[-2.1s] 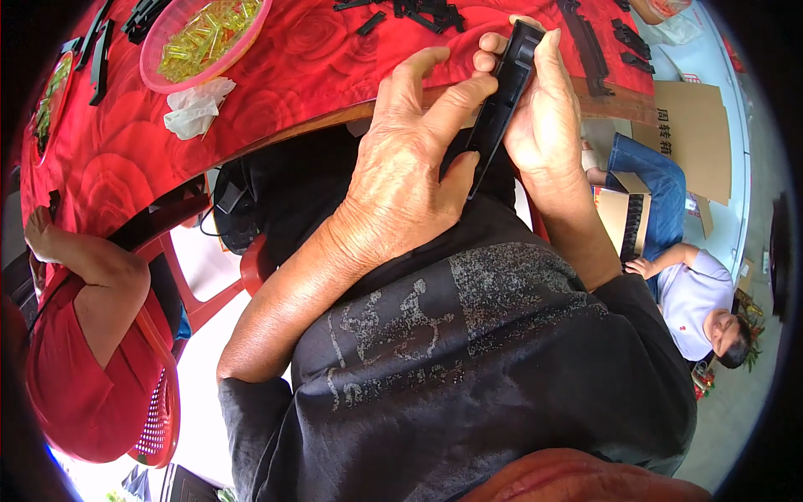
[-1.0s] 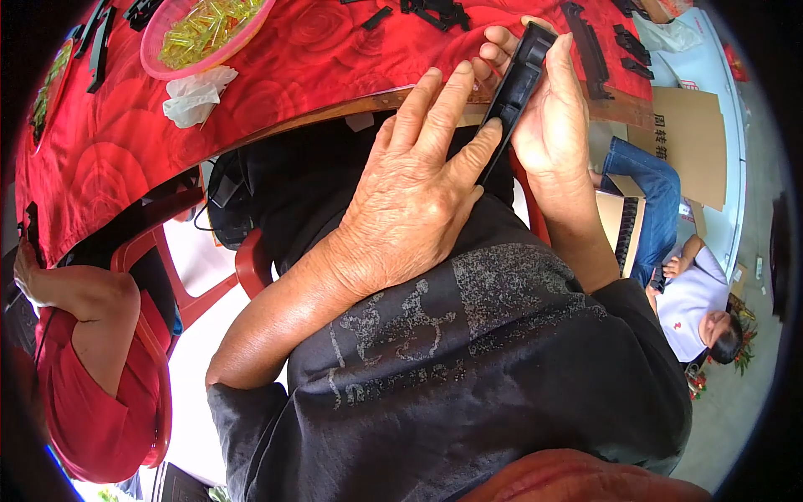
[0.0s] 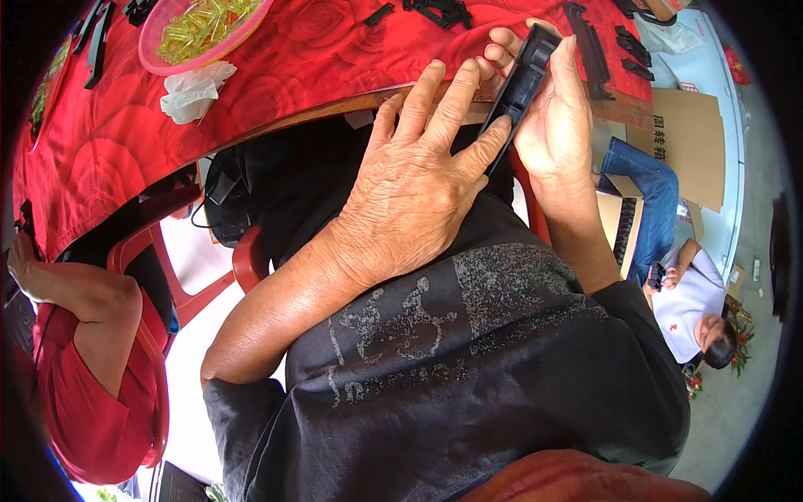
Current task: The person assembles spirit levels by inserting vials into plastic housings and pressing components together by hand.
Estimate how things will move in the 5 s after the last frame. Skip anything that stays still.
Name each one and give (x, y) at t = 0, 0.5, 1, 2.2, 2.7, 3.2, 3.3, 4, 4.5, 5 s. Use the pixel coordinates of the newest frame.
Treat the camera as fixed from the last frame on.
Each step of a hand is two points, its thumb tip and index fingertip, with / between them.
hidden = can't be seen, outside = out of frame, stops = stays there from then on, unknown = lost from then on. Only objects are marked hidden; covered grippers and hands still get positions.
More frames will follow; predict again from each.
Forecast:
black plastic spirit level housing: (509, 108) (509, 108) (513, 117) (505, 127) (502, 120) (489, 115) (482, 112) (425, 115) (445, 134) (465, 163)
left hand: (478, 179)/(498, 129) (474, 173)/(501, 127) (467, 180)/(493, 140) (457, 160)/(449, 142) (485, 152)/(471, 138) (466, 122)/(478, 53) (467, 96)/(497, 28) (410, 81)/(404, 22) (398, 134)/(399, 105) (434, 160)/(425, 152)
right hand: (579, 48)/(530, 25) (579, 50)/(530, 27) (590, 58)/(528, 27) (591, 54)/(534, 28) (578, 48)/(524, 22) (579, 43)/(537, 24) (544, 20)/(486, 7) (459, 96)/(403, 111) (482, 118)/(449, 121) (486, 137)/(457, 150)

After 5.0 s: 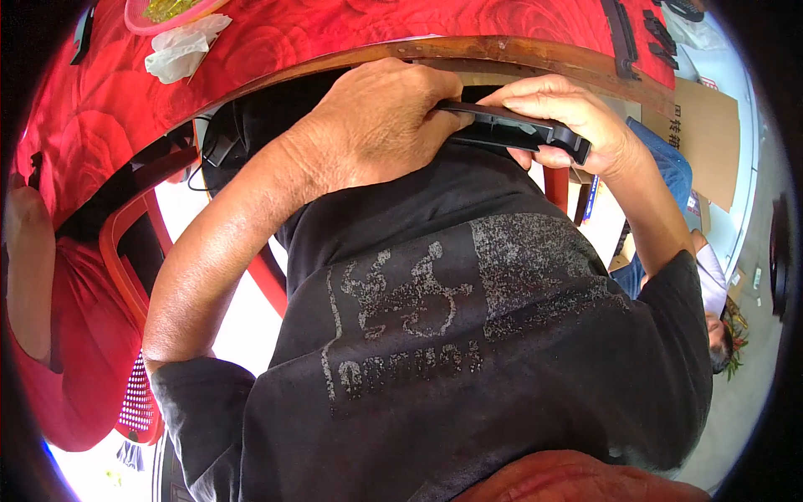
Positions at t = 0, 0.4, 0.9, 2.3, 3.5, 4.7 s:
black plastic spirit level housing: (489, 125) (493, 144) (497, 156) (497, 159) (487, 152) (492, 140)
left hand: (456, 119)/(445, 110) (473, 142)/(448, 136) (477, 153)/(451, 152) (494, 164)/(456, 151) (470, 151)/(442, 146) (460, 137)/(442, 134)
right hand: (515, 100)/(480, 111) (517, 123)/(489, 129) (542, 186)/(485, 149) (519, 151)/(489, 150) (506, 142)/(477, 140) (515, 137)/(512, 136)

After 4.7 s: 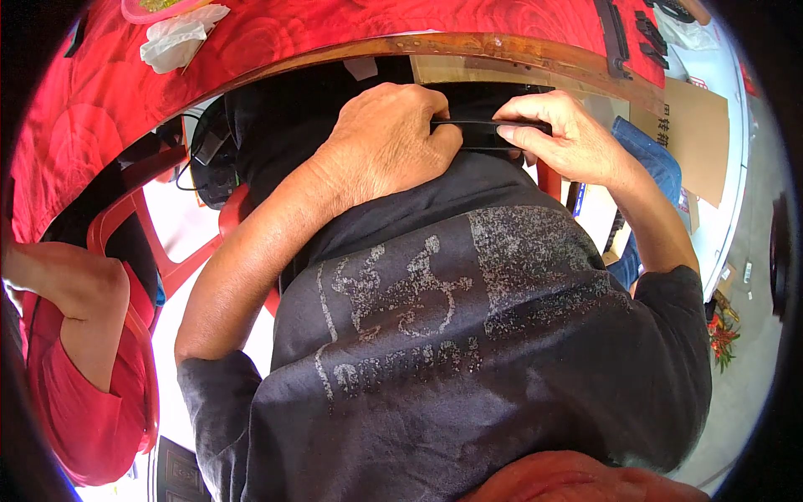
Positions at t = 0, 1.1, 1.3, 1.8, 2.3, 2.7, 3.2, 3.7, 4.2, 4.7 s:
black plastic spirit level housing: (477, 136) (467, 135) (465, 136) (460, 140) (467, 141) (467, 142) (466, 141) (461, 138) (475, 133) (475, 134)
left hand: (445, 133)/(427, 130) (435, 132)/(424, 127) (432, 135)/(424, 129) (421, 132)/(418, 125) (459, 142)/(438, 138) (459, 145)/(439, 140) (450, 144)/(415, 137) (456, 149)/(423, 136) (466, 142)/(441, 124) (462, 140)/(439, 124)
right hand: (499, 133)/(497, 132) (506, 137)/(507, 139) (504, 138)/(505, 141) (495, 141)/(497, 143) (486, 144)/(486, 139) (485, 143)/(486, 140) (489, 141)/(493, 134) (486, 151)/(486, 143) (501, 146)/(496, 137) (497, 145)/(498, 137)

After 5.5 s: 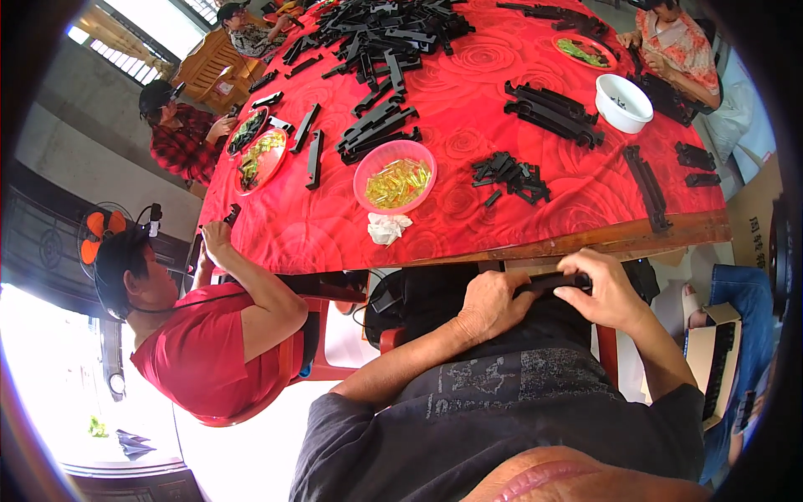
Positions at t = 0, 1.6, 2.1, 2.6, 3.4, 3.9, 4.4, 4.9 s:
black plastic spirit level housing: (546, 284) (554, 227) (555, 227) (552, 236) (561, 233) (564, 234) (567, 230) (571, 229)
left hand: (535, 294)/(527, 289) (545, 286)/(548, 236) (547, 282)/(546, 225) (538, 292)/(547, 236) (545, 285)/(553, 243) (549, 287)/(553, 247) (551, 288)/(558, 231) (554, 288)/(562, 232)
right hand: (564, 292)/(570, 265) (577, 171)/(566, 164) (577, 170)/(566, 164) (572, 180)/(563, 175) (589, 177)/(578, 170) (591, 174)/(580, 168) (590, 172)/(577, 163) (599, 171)/(583, 159)

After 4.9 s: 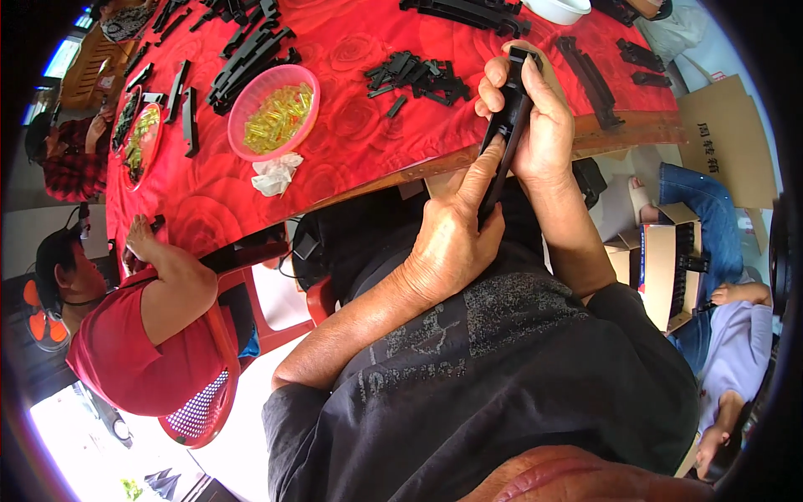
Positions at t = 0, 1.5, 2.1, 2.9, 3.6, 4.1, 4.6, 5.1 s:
black plastic spirit level housing: (504, 136) (515, 142) (515, 148) (520, 151) (506, 148) (500, 160) (547, 148) (626, 85)
left hand: (493, 210)/(493, 140) (500, 219)/(509, 142) (503, 225)/(515, 151) (507, 225)/(506, 188) (491, 191)/(509, 134) (490, 201)/(508, 160) (488, 201)/(494, 150) (486, 218)/(492, 194)
right hand: (537, 61)/(511, 47) (561, 78)/(529, 57) (559, 81)/(524, 59) (581, 71)/(545, 49) (550, 73)/(513, 55) (530, 90)/(492, 70) (600, 99)/(589, 96) (644, 105)/(648, 109)

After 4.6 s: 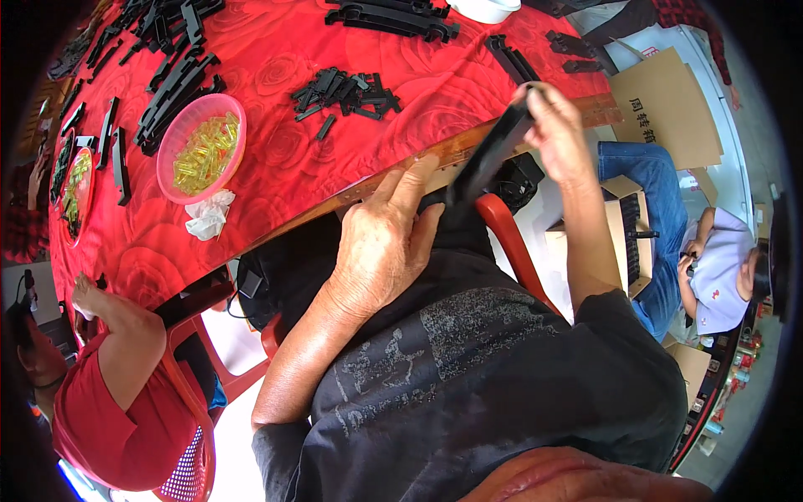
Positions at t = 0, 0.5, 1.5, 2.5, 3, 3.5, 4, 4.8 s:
black plastic spirit level housing: (489, 151) (558, 74) (528, 71) stops
black plastic spirit level housing: (388, 24) (388, 24) (388, 24) (423, 98) (394, 123) (391, 126) (382, 143) (381, 158)
left hand: (431, 212)/(432, 159) (431, 229)/(434, 204) (433, 244)/(427, 227) (222, 135)/(219, 134) (229, 157)/(218, 154) (223, 161)/(210, 166) (341, 136)/(342, 124) (379, 136)/(366, 121)
right hand: (534, 92)/(523, 90) (576, 91)/(580, 94) (428, 35)/(435, 11) (467, 135)/(431, 117) (423, 162)/(405, 129) (420, 160)/(402, 134) (416, 163)/(391, 141) (413, 170)/(384, 160)

